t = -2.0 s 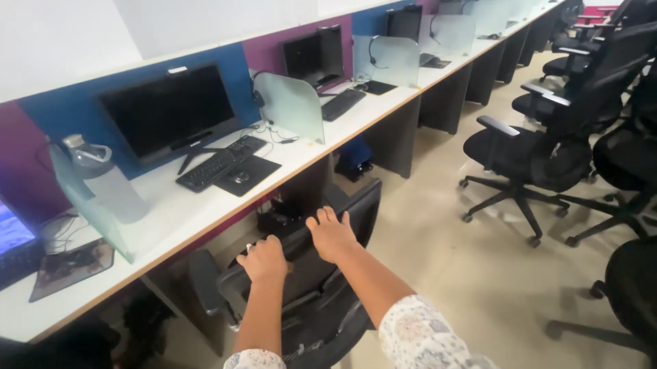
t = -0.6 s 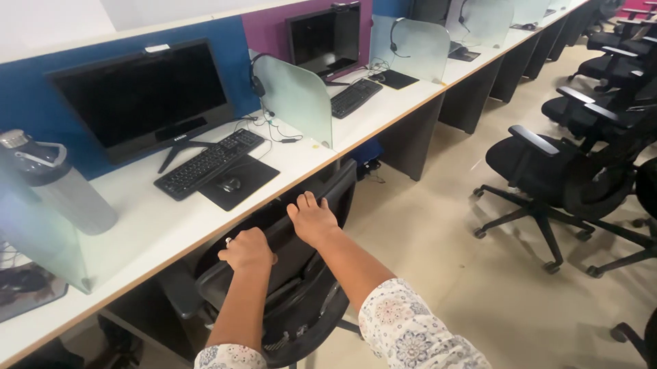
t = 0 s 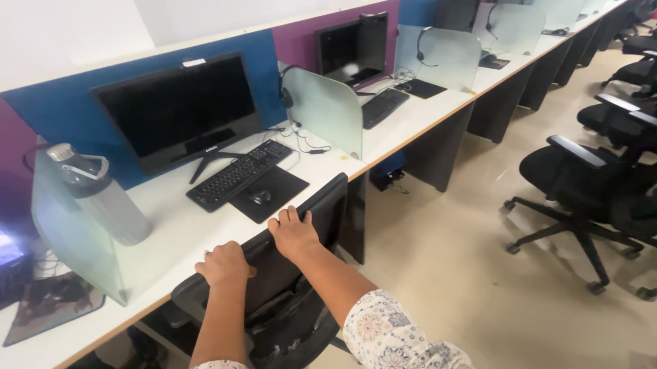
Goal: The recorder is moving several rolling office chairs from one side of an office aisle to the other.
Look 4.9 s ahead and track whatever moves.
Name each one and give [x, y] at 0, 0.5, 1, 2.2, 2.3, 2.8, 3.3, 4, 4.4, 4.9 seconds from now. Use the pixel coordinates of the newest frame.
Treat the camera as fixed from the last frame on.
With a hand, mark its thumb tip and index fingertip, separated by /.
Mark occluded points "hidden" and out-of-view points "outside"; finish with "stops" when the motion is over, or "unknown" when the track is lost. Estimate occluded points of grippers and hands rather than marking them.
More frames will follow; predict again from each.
black mesh office chair: [275, 287] [256, 267] [249, 259] [243, 262] [243, 262] [243, 262] [243, 262] hidden hidden hidden
left hand: [254, 275]/[238, 260] [237, 259]/[219, 245] [213, 248]/[202, 238] [332, 243]/[311, 218] [355, 246]/[334, 221] [500, 285]/[463, 249] outside/[626, 255] outside outside outside
right hand: [280, 234]/[276, 222] [262, 222]/[259, 212] [244, 220]/[240, 207] [356, 242]/[347, 226] [385, 248]/[380, 227] [525, 291]/[522, 262] outside outside outside outside

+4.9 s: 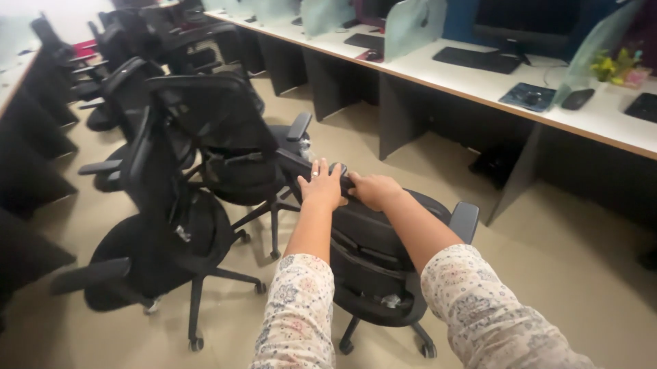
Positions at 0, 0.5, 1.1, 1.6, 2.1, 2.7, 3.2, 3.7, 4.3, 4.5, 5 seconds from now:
black mesh office chair: [372, 244] [369, 247] [370, 263] [383, 296] [393, 341] outside outside outside [622, 324] [631, 307] outside
left hand: [342, 206]/[338, 163] [330, 204]/[333, 172] [360, 236]/[349, 200] [367, 271]/[357, 228] [381, 303]/[371, 259] [461, 350]/[450, 290] outside/[523, 320] outside/[579, 310] [645, 302]/[631, 258] [654, 284]/[641, 242] outside
right hand: [350, 193]/[352, 178] [361, 211]/[378, 192] [380, 221]/[405, 219] [391, 262]/[422, 259] [408, 302]/[439, 294] [503, 361]/[546, 362] outside outside outside outside outside

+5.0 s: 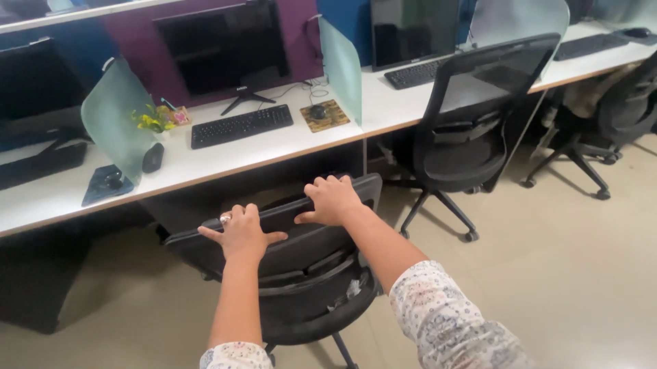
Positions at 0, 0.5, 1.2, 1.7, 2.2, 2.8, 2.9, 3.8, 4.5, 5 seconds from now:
black mesh office chair: [298, 264] [289, 219] [274, 180] [271, 165] [272, 160] [272, 161] [272, 162] [266, 160] [266, 160] hidden
left hand: [284, 236]/[253, 212] [283, 203]/[258, 183] [270, 169]/[249, 150] [262, 159]/[242, 143] [264, 154]/[244, 137] [247, 157]/[230, 138] [237, 157]/[219, 137] [19, 276]/[23, 302] outside unknown
right hand: [297, 224]/[311, 194] [302, 193]/[309, 166] [291, 164]/[294, 136] [286, 156]/[287, 131] [288, 148]/[289, 124] [291, 150]/[285, 116] [289, 153]/[280, 117] [110, 231]/[132, 220] outside outside

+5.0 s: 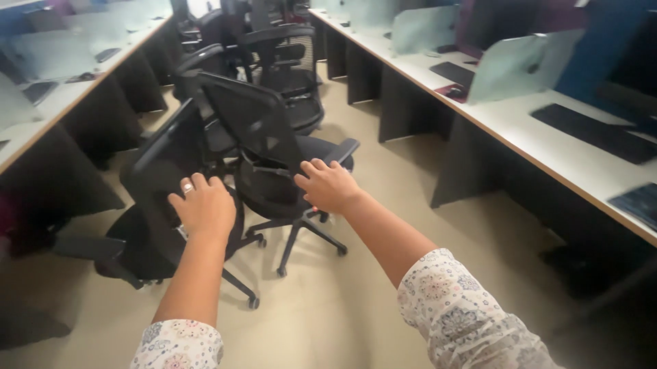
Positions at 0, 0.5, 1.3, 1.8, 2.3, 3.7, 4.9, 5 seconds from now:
black mesh office chair: [164, 205] [164, 205] [164, 205] [178, 197] [185, 203] [135, 305] [109, 343] [100, 348]
left hand: [220, 190]/[214, 186] [144, 199]/[130, 194] [140, 173]/[117, 164] [164, 177]/[132, 155] [165, 187]/[144, 187] [56, 333]/[17, 343] [50, 368]/[10, 363] outside
right hand: [309, 199]/[300, 180] [220, 171]/[201, 149] [156, 157]/[143, 152] [165, 152]/[156, 148] [181, 164]/[158, 164] [100, 297]/[65, 289] [94, 303]/[30, 312] [82, 307]/[19, 318]

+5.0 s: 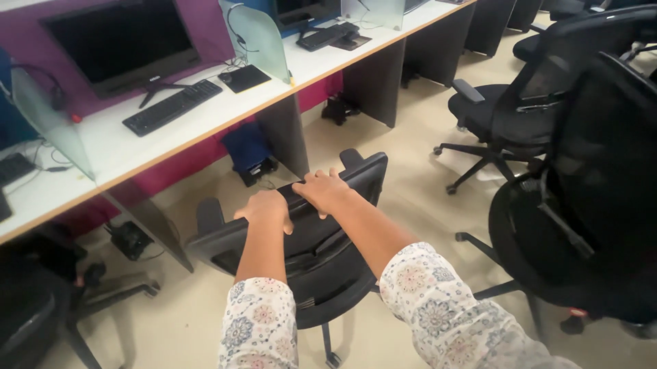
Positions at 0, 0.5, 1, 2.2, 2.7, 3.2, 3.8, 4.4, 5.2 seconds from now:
black mesh office chair: [313, 246] [261, 217] [243, 204] [216, 162] [201, 146] [197, 142] [192, 134] [192, 131] [196, 124]
left hand: [283, 234]/[274, 209] [234, 208]/[217, 189] [202, 206]/[183, 190] [156, 182]/[140, 168] [151, 160]/[138, 147] [147, 149]/[140, 141] [153, 141]/[146, 134] [177, 134]/[156, 117] [307, 89]/[305, 87]
right hand: [325, 215]/[299, 192] [281, 183]/[265, 164] [257, 164]/[248, 154] [211, 131]/[202, 126] [208, 118]/[197, 109] [210, 113]/[198, 106] [210, 110]/[206, 98] [212, 109]/[198, 95] [319, 95]/[310, 84]

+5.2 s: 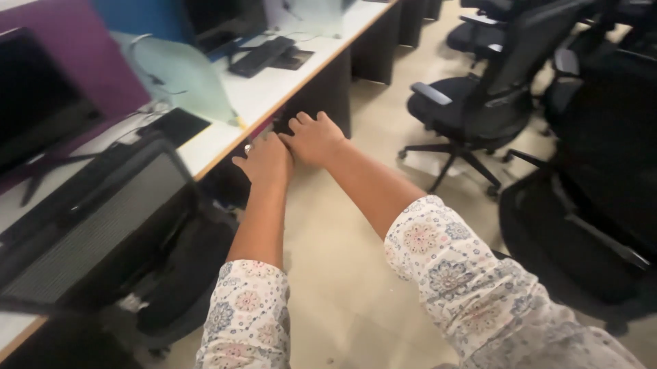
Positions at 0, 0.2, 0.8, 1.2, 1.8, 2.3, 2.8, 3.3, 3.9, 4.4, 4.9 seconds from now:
black mesh office chair: [587, 210] [587, 210] [587, 210] [587, 210] outside outside outside outside outside outside outside
left hand: [280, 143]/[274, 139] [342, 129]/[336, 128] [485, 102]/[478, 100] [566, 97]/[551, 95] outside [656, 121]/outside [655, 116]/outside [649, 132]/outside outside outside outside
right hand: [297, 148]/[281, 135] [359, 136]/[345, 125] [500, 114]/[493, 95] [571, 113]/[576, 91] outside outside outside outside outside outside outside

